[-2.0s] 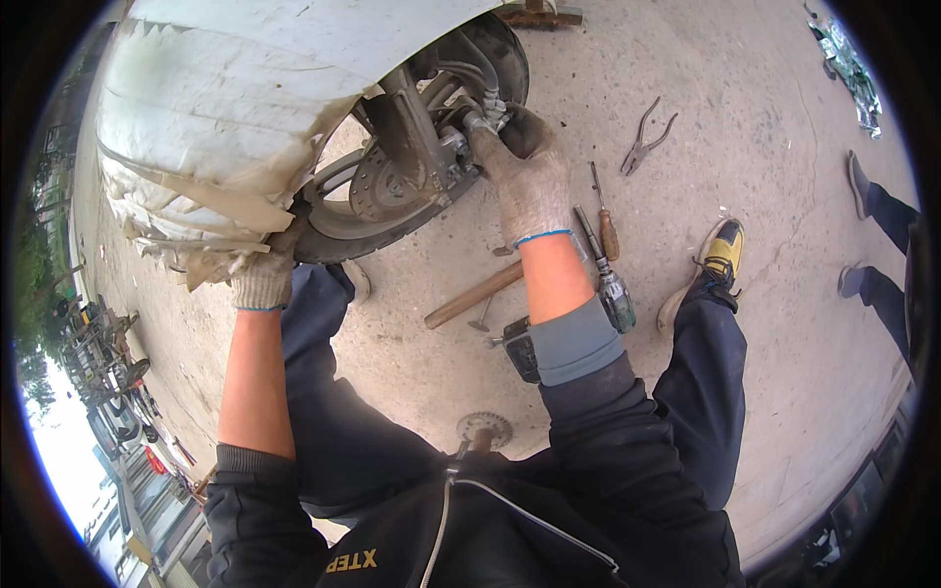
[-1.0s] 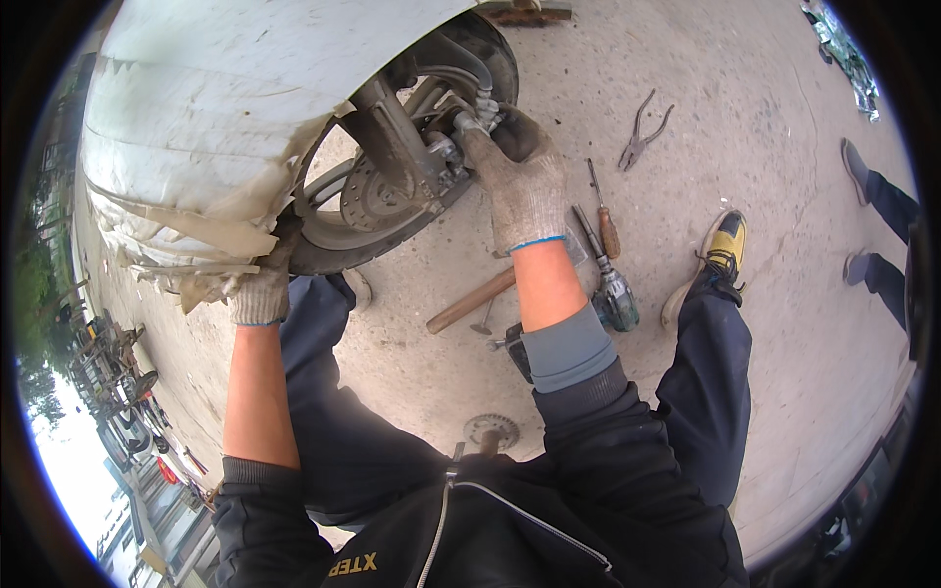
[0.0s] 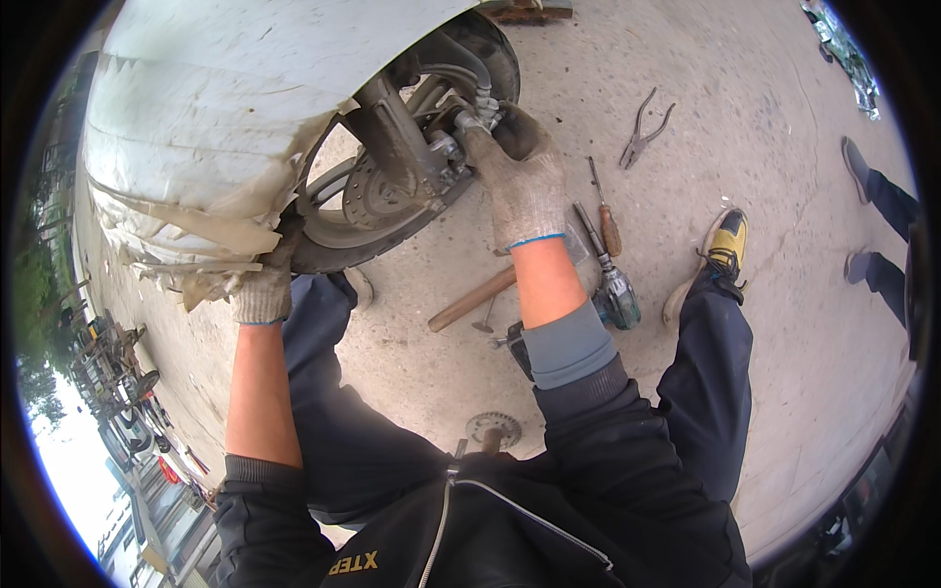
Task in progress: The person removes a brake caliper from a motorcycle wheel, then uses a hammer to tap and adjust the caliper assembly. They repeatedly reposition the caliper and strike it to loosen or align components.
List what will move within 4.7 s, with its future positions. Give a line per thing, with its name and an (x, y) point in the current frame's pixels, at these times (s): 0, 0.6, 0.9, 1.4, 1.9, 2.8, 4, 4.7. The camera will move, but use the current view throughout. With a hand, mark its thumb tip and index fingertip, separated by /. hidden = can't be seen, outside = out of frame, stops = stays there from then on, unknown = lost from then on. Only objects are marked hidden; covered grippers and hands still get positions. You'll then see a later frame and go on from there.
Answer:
right hand: (466, 130)/(485, 110) (480, 126)/(513, 102) (477, 129)/(508, 107) (479, 119)/(505, 108) (480, 121)/(498, 109) stops

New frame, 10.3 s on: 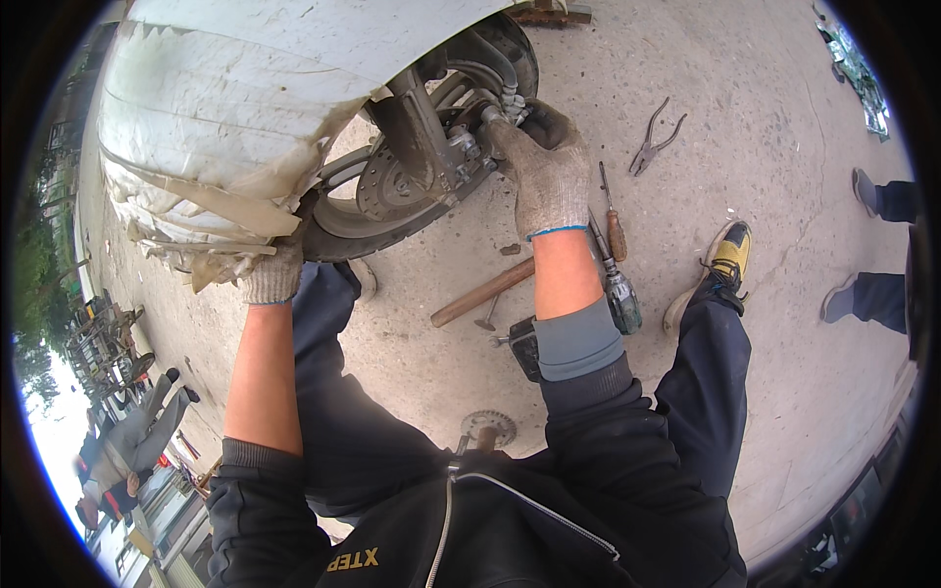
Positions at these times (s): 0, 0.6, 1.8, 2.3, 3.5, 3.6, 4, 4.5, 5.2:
left hand: (308, 192)/(281, 155) (293, 199)/(277, 163) (291, 195)/(275, 159) (262, 187)/(249, 161) (301, 203)/(274, 169) (302, 204)/(276, 170) (298, 200)/(272, 164) stops

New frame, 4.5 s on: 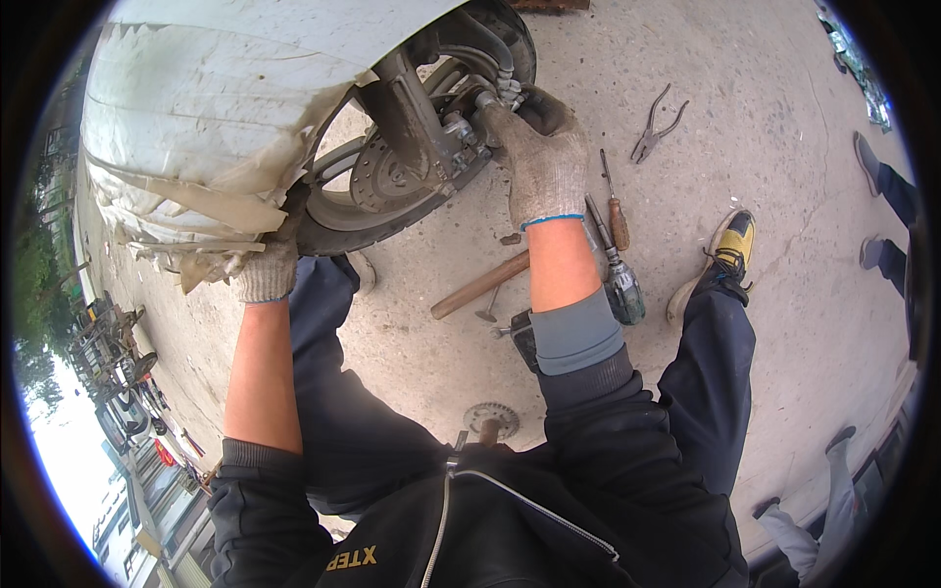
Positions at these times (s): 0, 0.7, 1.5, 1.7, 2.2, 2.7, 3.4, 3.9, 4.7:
left hand: (291, 192)/(268, 153) (296, 193)/(268, 156) (294, 193)/(265, 156) (287, 191)/(261, 153) (287, 190)/(268, 149) (293, 193)/(269, 156) (291, 189)/(269, 151) (314, 188)/(289, 160) (345, 227)/(316, 204)

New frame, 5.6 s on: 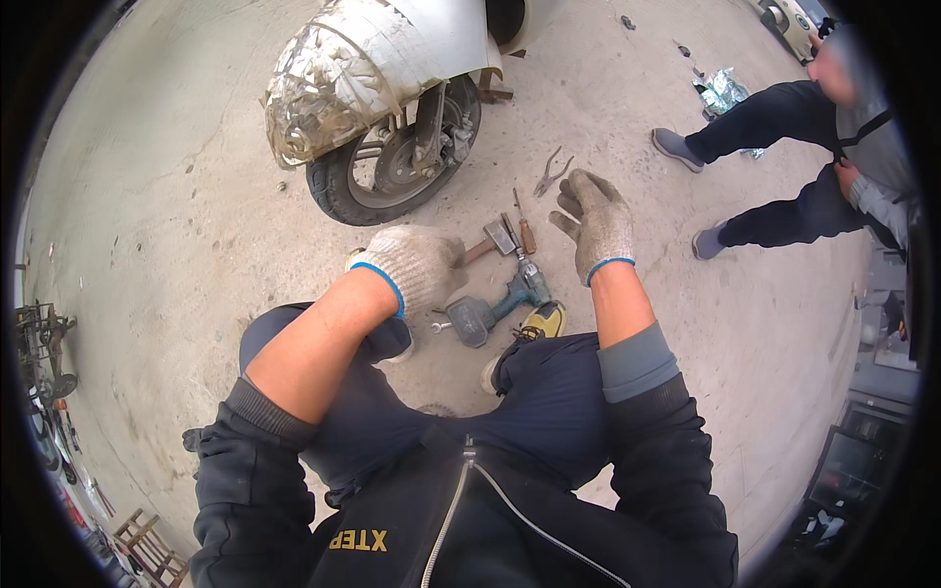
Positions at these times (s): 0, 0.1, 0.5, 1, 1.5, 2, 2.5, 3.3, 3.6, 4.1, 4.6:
metal brake caliper: (456, 143) (456, 143) (456, 143) (455, 149) (456, 148) (458, 145) (457, 146) (454, 143) (452, 144) (457, 144) (492, 152)
scooter front wheel with brake disc: (394, 162) (394, 162) (394, 162) (394, 162) (394, 162) (394, 162) (394, 162) (400, 188) (394, 198) (398, 199) (405, 182)
left hand: (459, 277)/(449, 268) (464, 287)/(452, 272) (440, 246)/(426, 233) (433, 243)/(417, 230) (446, 235)/(430, 224) (445, 236)/(429, 221) (421, 213)/(396, 208) (312, 211)/(294, 201) (311, 218)/(291, 200) (332, 223)/(306, 208) (337, 201)/(307, 233)
right hand: (576, 172)/(575, 172) (559, 162)/(563, 165) (476, 146)/(486, 152) (452, 143)/(454, 144) (459, 141)/(462, 148) (463, 141)/(468, 142) (461, 143)/(467, 143) (457, 137)/(462, 142) (457, 138)/(462, 144) (465, 136)/(464, 146) (488, 139)/(493, 145)

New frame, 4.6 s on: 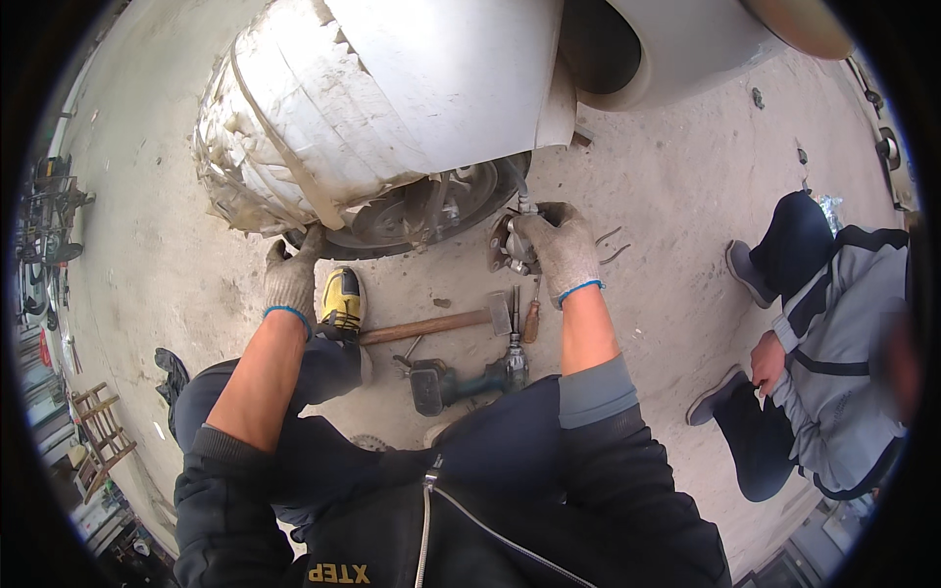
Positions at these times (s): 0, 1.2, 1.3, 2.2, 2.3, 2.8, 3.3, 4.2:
metal brake caliper: (515, 243) (472, 286) (470, 285) (474, 284) (474, 284) (475, 284) (475, 284) (483, 285)
left hand: (319, 229)/(290, 240) (448, 329)/(435, 282) (445, 322)/(430, 278) (445, 326)/(431, 285) (447, 325)/(431, 284) (457, 323)/(434, 285) (458, 323)/(436, 286) (458, 342)/(441, 295)
right hand: (520, 219)/(529, 219) (499, 230)/(463, 239) (498, 229)/(462, 238) (501, 225)/(468, 239) (505, 224)/(470, 238) (496, 226)/(466, 237) (506, 223)/(470, 237) (529, 224)/(473, 235)

